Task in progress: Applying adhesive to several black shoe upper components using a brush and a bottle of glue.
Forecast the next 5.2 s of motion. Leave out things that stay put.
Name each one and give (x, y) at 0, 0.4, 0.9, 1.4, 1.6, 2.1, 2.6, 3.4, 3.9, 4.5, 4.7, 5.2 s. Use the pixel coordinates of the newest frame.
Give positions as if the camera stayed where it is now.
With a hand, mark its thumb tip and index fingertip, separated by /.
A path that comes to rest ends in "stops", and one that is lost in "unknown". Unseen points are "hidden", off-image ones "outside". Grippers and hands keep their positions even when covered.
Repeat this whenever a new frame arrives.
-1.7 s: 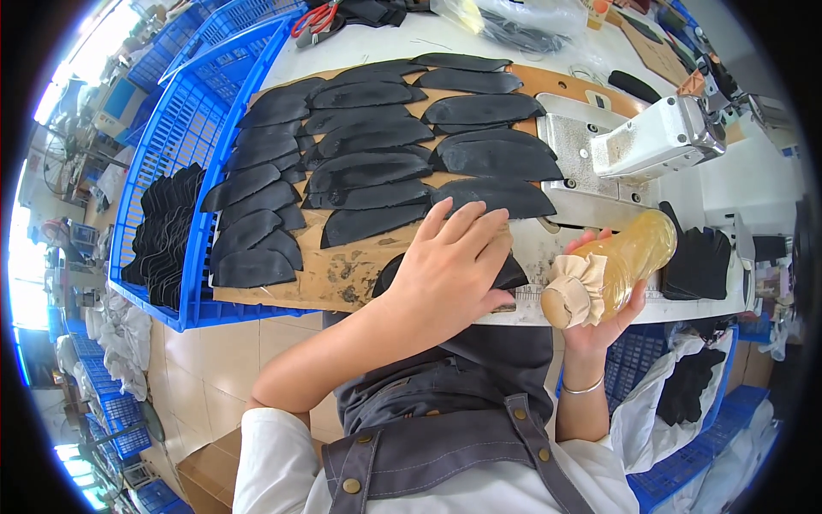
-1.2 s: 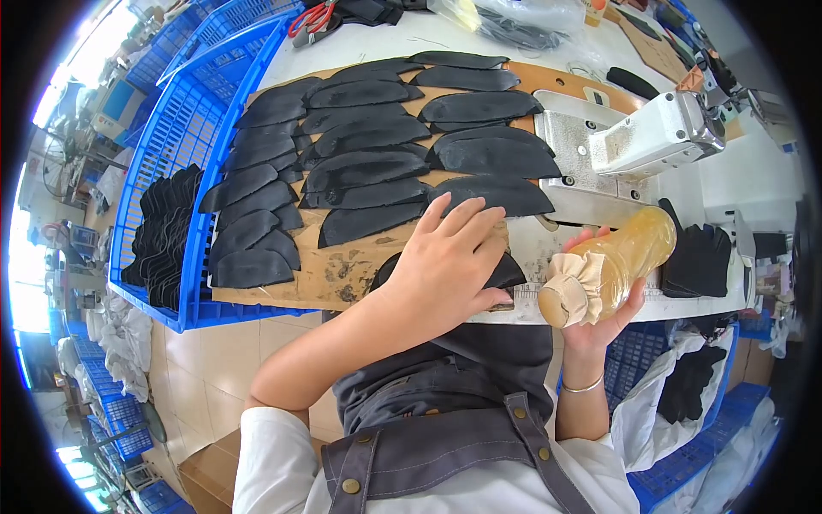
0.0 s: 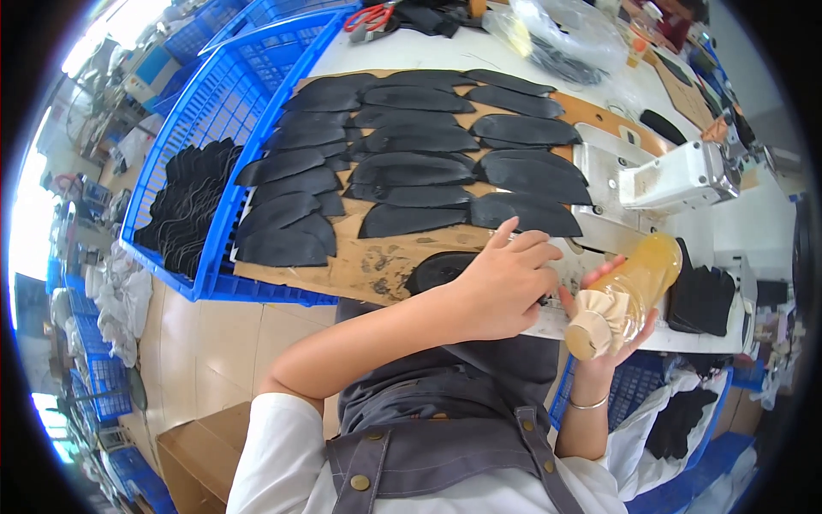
bottle of yellow glue with cloth applicator: (632, 290) (628, 289) (622, 287) (616, 284) (617, 284) (616, 283) (615, 283) (614, 284) (615, 284) (544, 255) (528, 241) (624, 240)
black curved shoe upper piece: (473, 276) (478, 274) (390, 238) (313, 211) (267, 198) (391, 230) (394, 230) (398, 221) (403, 229) stops
black curved shoe upper piece: hidden hidden (475, 275) (475, 275) (475, 275) (475, 275) (475, 275) (475, 275) (475, 275) (424, 282) (437, 281) (471, 276)
left hand: (531, 302)/(538, 291) (536, 293)/(533, 276) (377, 238)/(354, 230) (245, 193)/(230, 189) (255, 197)/(235, 198) (440, 238)/(427, 231) (439, 242)/(427, 222) (452, 244)/(412, 209) (419, 252)/(419, 225) (402, 306)/(409, 288) stops
right hand: (656, 314)/(622, 258) (655, 316)/(619, 258) (650, 310)/(609, 256) (645, 307)/(605, 254) (644, 308)/(605, 254) (642, 306)/(602, 255) (640, 306)/(600, 254) (640, 305)/(598, 254) (641, 308)/(599, 254) (438, 302)/(476, 198) (432, 299)/(432, 226) (537, 290)/(550, 240)

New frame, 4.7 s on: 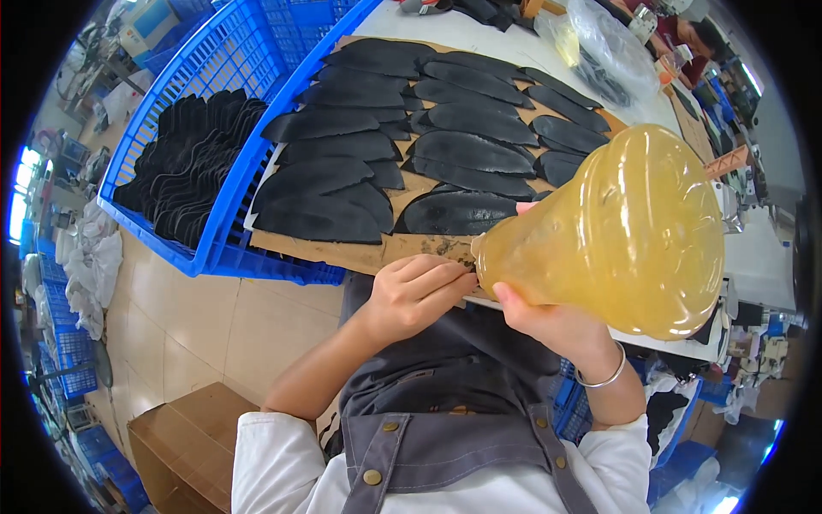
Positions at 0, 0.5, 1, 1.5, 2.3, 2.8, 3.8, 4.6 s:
bottle of yellow glue with cloth applicator: (610, 244) (668, 253) (611, 283) (688, 308) (655, 291) (654, 292) (639, 288) (638, 289)
black curved shoe upper piece: (491, 270) (525, 269) (533, 269) (542, 269) (538, 272) (538, 272) (573, 94) (565, 20)
left hand: (452, 294)/(468, 276) (451, 292)/(467, 278) (456, 292)/(470, 278) (489, 297)/(488, 273) (562, 296)/(576, 257) (570, 296)/(576, 259) (496, 47)/(491, 19) (570, 33)/(552, 27)
right hand: (504, 288)/(524, 216) (589, 288)/(609, 244) (536, 298)/(574, 225) (690, 316)/(692, 273) (670, 311)/(654, 265) (670, 310)/(654, 264) (662, 311)/(630, 259) (659, 311)/(629, 259)

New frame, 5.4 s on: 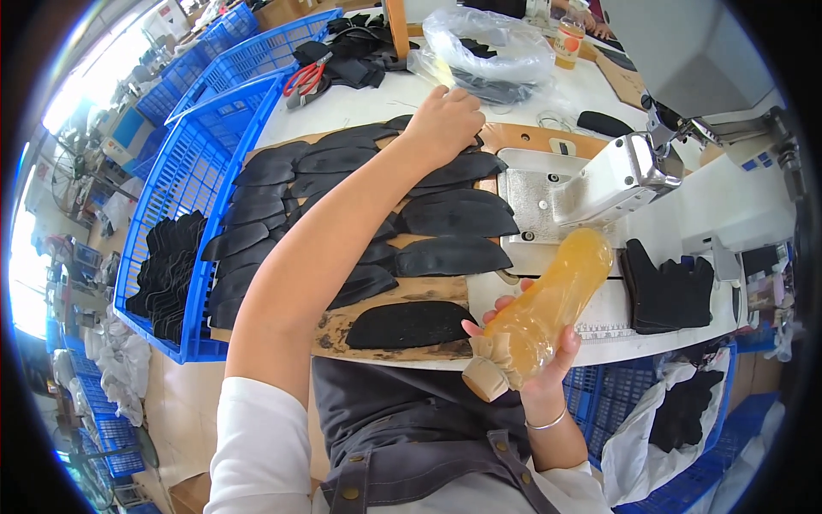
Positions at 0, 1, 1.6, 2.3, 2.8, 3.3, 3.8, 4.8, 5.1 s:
bottle of yellow glue with cloth applicator: hidden (546, 309) (546, 309) (544, 310) (543, 310) (545, 309) (544, 309) (551, 306) (565, 313)
black curved shoe upper piece: (470, 141) hidden hidden hidden hidden hidden hidden (451, 145) (451, 145)
left hand: (470, 142)/(471, 126) (494, 127)/(475, 123) (492, 129)/(482, 119) (499, 130)/(493, 129) (493, 130)/(487, 115) (496, 130)/(494, 127) (503, 129)/(508, 120) (365, 330)/(361, 317) (347, 355)/(352, 338)

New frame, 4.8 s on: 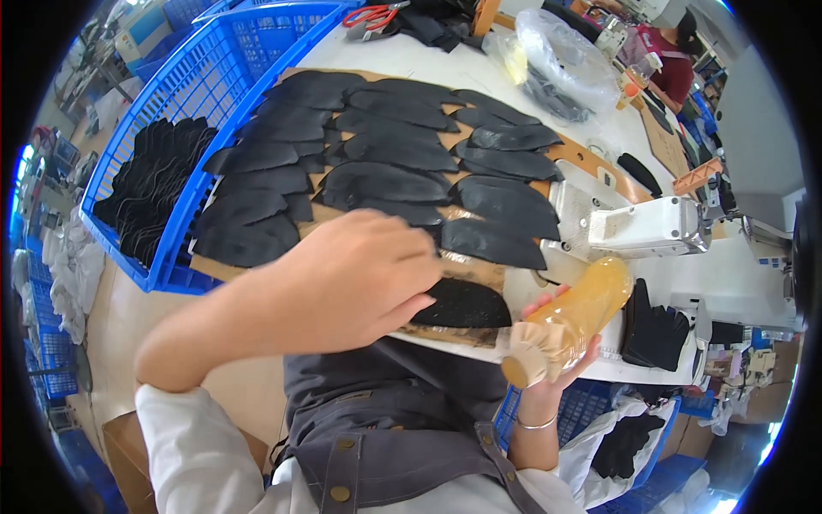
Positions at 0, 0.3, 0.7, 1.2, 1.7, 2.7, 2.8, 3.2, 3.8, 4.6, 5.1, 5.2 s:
bottle of yellow glue with cloth applicator: (574, 316) (595, 326) (504, 310) (566, 291) (565, 321) (599, 327) (599, 326) (598, 324) stops
black curved shoe upper piece: (452, 302) (452, 302) (397, 300) (441, 300) (431, 298) (446, 301) (443, 299) (445, 301) (441, 301) (445, 292) (262, 110) (333, 82)
left hand: (415, 299)/(419, 285) (362, 320)/(378, 303) (367, 320)/(375, 306) (368, 320)/(376, 308) (366, 315)/(374, 308) (476, 343)/(507, 280) (482, 343)/(506, 288) (489, 340)/(508, 297) (480, 330)/(485, 304) (465, 299)/(454, 282) (277, 105)/(282, 62) (354, 81)/(337, 58)
right hand: (600, 341)/(566, 287) (603, 352)/(596, 282) (413, 334)/(468, 237) (465, 315)/(498, 252) (464, 339)/(551, 252) (620, 346)/(602, 301) (619, 343)/(598, 300) (615, 339)/(597, 298) (613, 336)/(592, 293) (612, 341)/(591, 297) stops

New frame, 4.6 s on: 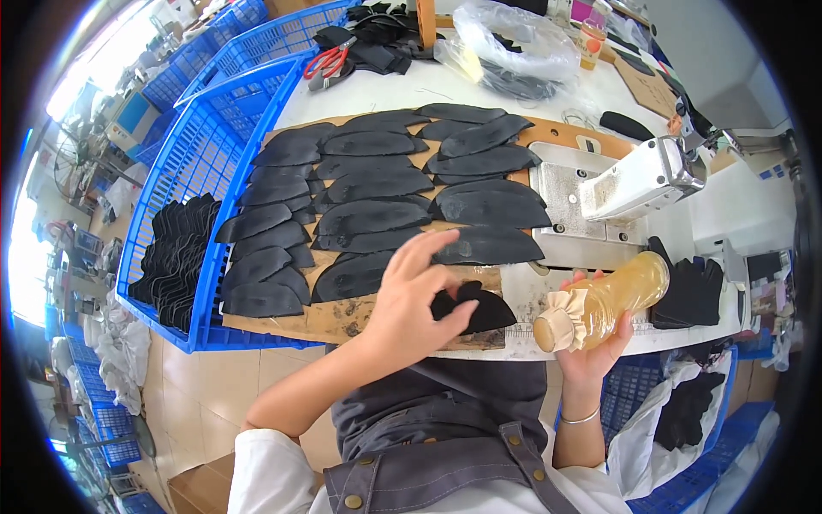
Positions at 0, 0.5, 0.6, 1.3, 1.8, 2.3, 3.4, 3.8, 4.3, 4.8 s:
bottle of yellow glue with cloth applicator: (606, 299) (605, 300) (606, 300) (605, 298) (606, 300) (607, 300) (460, 281) (590, 274) (479, 308) (659, 302)
black curved shoe upper piece: (447, 303) (236, 192) (288, 151) (490, 131) (508, 156) (489, 172) stops
left hand: (463, 307)/(446, 293) (241, 189)/(240, 150) (295, 149)/(281, 131) (498, 139)/(478, 136) (503, 183)/(500, 153) (480, 171)/(488, 136) (388, 343)/(386, 332) (389, 343)/(386, 335) (388, 339)/(387, 333) (400, 344)/(384, 327)
right hand: (631, 313)/(601, 273) (630, 315)/(601, 273) (629, 316)/(601, 273) (625, 314)/(598, 272) (625, 317)/(599, 273) (627, 318)/(598, 274) (399, 345)/(377, 288) (519, 316)/(543, 255) (405, 349)/(399, 283) (637, 312)/(652, 261)

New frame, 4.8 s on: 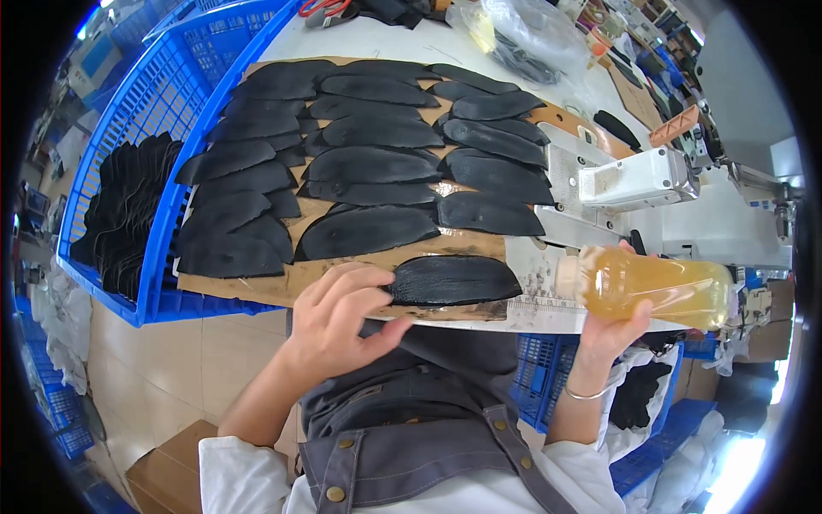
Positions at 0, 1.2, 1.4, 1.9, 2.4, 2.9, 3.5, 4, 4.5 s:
bottle of yellow glue with cloth applicator: (649, 288) (600, 272) (601, 273) (596, 271) (592, 273) (595, 271) (593, 268) (589, 267) (586, 266)
black curved shoe upper piece: (453, 280) (440, 284) (442, 287) (441, 285) (434, 289) (439, 289) (343, 241) (371, 125) (469, 85)
left hand: (400, 315)/(389, 296) (494, 311)/(497, 264) (493, 314)/(498, 267) (488, 317)/(497, 277) (498, 319)/(510, 291) (500, 297)/(503, 273) (302, 221)/(300, 208) (362, 69)/(370, 74) (499, 94)/(473, 83)
right hand: (632, 294)/(642, 251) (624, 285)/(595, 246) (623, 285)/(596, 247) (622, 282)/(591, 244) (611, 285)/(582, 248) (618, 284)/(588, 246) (616, 279)/(587, 241) stops

